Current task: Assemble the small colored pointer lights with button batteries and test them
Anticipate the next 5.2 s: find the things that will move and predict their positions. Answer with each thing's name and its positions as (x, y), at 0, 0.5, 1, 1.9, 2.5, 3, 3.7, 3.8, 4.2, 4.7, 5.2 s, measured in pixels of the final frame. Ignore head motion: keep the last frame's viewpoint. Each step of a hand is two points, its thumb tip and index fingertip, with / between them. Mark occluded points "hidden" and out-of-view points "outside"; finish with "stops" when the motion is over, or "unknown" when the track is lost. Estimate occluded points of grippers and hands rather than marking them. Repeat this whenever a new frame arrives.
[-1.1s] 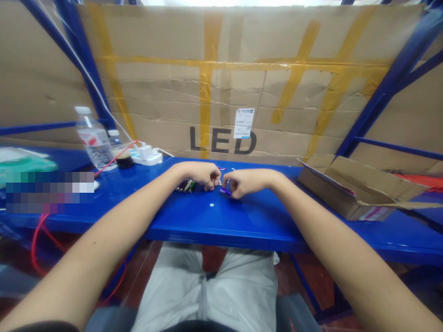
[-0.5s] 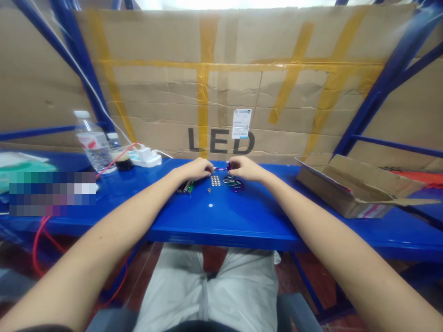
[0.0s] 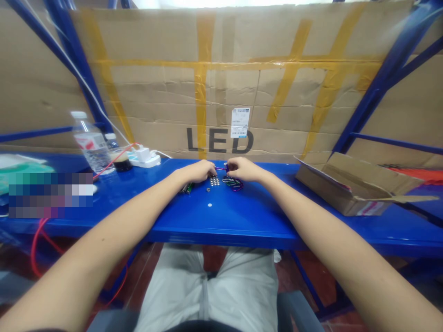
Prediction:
left hand: (206, 173)/(217, 177) (206, 175)/(214, 176) (203, 171)/(211, 175) (207, 173)/(213, 175) (203, 175)/(206, 176) (204, 173)/(208, 174) (228, 164)/(230, 165) (229, 164)/(230, 165) (229, 163)/(231, 164) (228, 165)/(229, 167) (209, 165)/(216, 167)

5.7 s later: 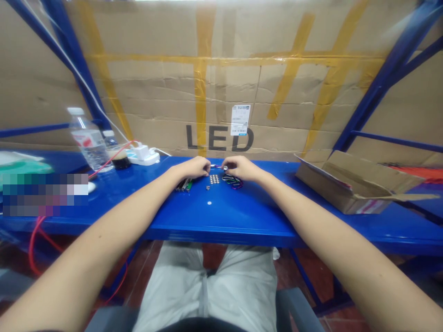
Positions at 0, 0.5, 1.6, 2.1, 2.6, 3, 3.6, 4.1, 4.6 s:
purple pointer light: (225, 169) (225, 168) (227, 166) (224, 167) (225, 167) (224, 167) (226, 166) (223, 163) (210, 150)
left hand: (206, 174)/(207, 175) (205, 169)/(208, 172) (225, 162)/(227, 160) (200, 172)/(205, 173) (199, 173)/(201, 174) (211, 162)/(216, 162) (225, 164)/(226, 165) (223, 164)/(223, 163) (211, 148)/(211, 145)
right hand: (227, 172)/(222, 170) (228, 171)/(223, 169) (224, 170)/(224, 167) (225, 172)/(224, 168) (225, 172)/(223, 169) (226, 172)/(223, 169) (225, 172)/(225, 169) (222, 171)/(222, 168) (210, 179)/(209, 181)

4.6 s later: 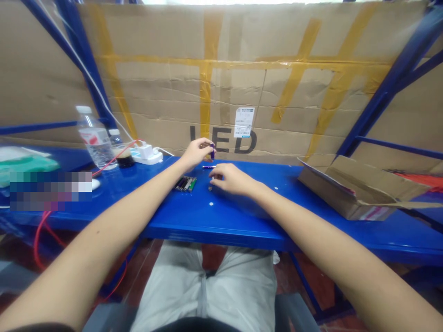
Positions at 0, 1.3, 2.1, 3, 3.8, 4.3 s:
purple pointer light: (213, 151) (223, 159) (225, 164) (229, 165) (221, 160) (218, 157)
small metal end cap: (210, 188) (228, 159) (231, 164) (233, 166) (224, 159) (221, 157)
left hand: (214, 149)/(214, 146) (226, 161)/(226, 161) (229, 165)/(227, 167) (233, 165)/(231, 169) (224, 160)/(224, 161) (220, 157)/(222, 161)
right hand: (212, 180)/(211, 182) (231, 160)/(230, 165) (228, 167)/(236, 172) (234, 167)/(239, 170) (240, 185)/(246, 182) (245, 178)/(248, 179)

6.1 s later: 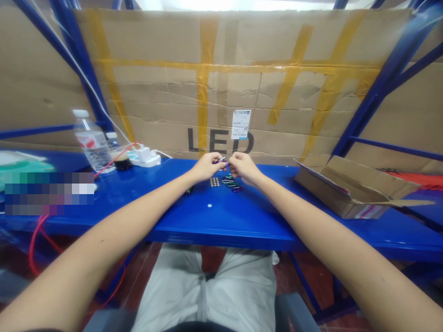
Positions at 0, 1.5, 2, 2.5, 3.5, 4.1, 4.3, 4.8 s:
small carabiner keychain clip: (230, 165) (230, 172) (229, 171) (229, 173) (227, 180) (228, 179) (227, 179) hidden
left hand: (227, 164)/(223, 166) (220, 163)/(226, 160) (225, 156)/(223, 150) (212, 135)/(227, 144) (199, 129)/(221, 144) stops
right hand: (225, 161)/(236, 161) (226, 158)/(224, 166) (223, 160)/(222, 164) (221, 165)/(221, 165) (218, 169)/(225, 174) stops

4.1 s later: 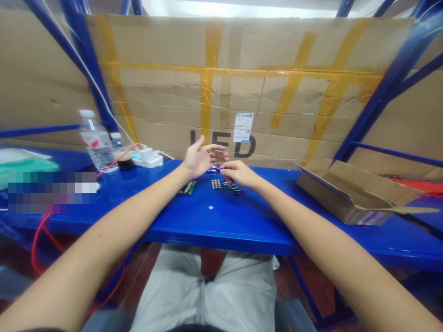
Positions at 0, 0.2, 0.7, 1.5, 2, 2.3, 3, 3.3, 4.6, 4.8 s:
small carabiner keychain clip: (229, 182) (229, 182) hidden hidden hidden hidden hidden hidden (229, 170) (225, 171)
left hand: (203, 131)/(224, 148) (203, 132)/(224, 148) (203, 132)/(224, 148) (203, 132)/(224, 148) (204, 132)/(224, 149) (205, 132)/(225, 150) (205, 132)/(225, 150) (205, 132)/(225, 150) (212, 170)/(210, 168) (207, 173)/(207, 171)
right hand: (220, 172)/(224, 177) (220, 172)/(225, 177) (220, 171)/(224, 177) (219, 171)/(223, 178) (220, 171)/(224, 177) (222, 169)/(221, 174) (223, 169)/(219, 173) (223, 169)/(220, 174) (228, 170)/(227, 167) (225, 170)/(224, 172)

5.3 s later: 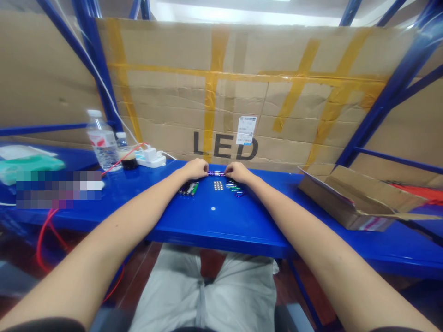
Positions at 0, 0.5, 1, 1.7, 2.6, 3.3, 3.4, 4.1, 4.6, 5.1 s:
green pointer light: (195, 188) (195, 188) (196, 188) (198, 187) (208, 192) (205, 194) (205, 193) (226, 171) (237, 171) (238, 170)
left hand: (206, 175)/(207, 175) (205, 175)/(205, 173) (190, 197)/(201, 183) (197, 197)/(205, 182) (209, 204)/(215, 189) (201, 186)/(209, 185) (200, 189)/(208, 189) (222, 170)/(221, 170) (216, 178)/(223, 181) (209, 176)/(216, 180)
right hand: (227, 175)/(224, 176) (242, 168)/(238, 168) (243, 170)/(239, 171) (243, 171)/(239, 171) (241, 171)/(238, 171) (238, 167)/(234, 168) (236, 165)/(232, 167) (230, 177)/(229, 180) (239, 174)/(238, 175) (238, 174)/(238, 175)

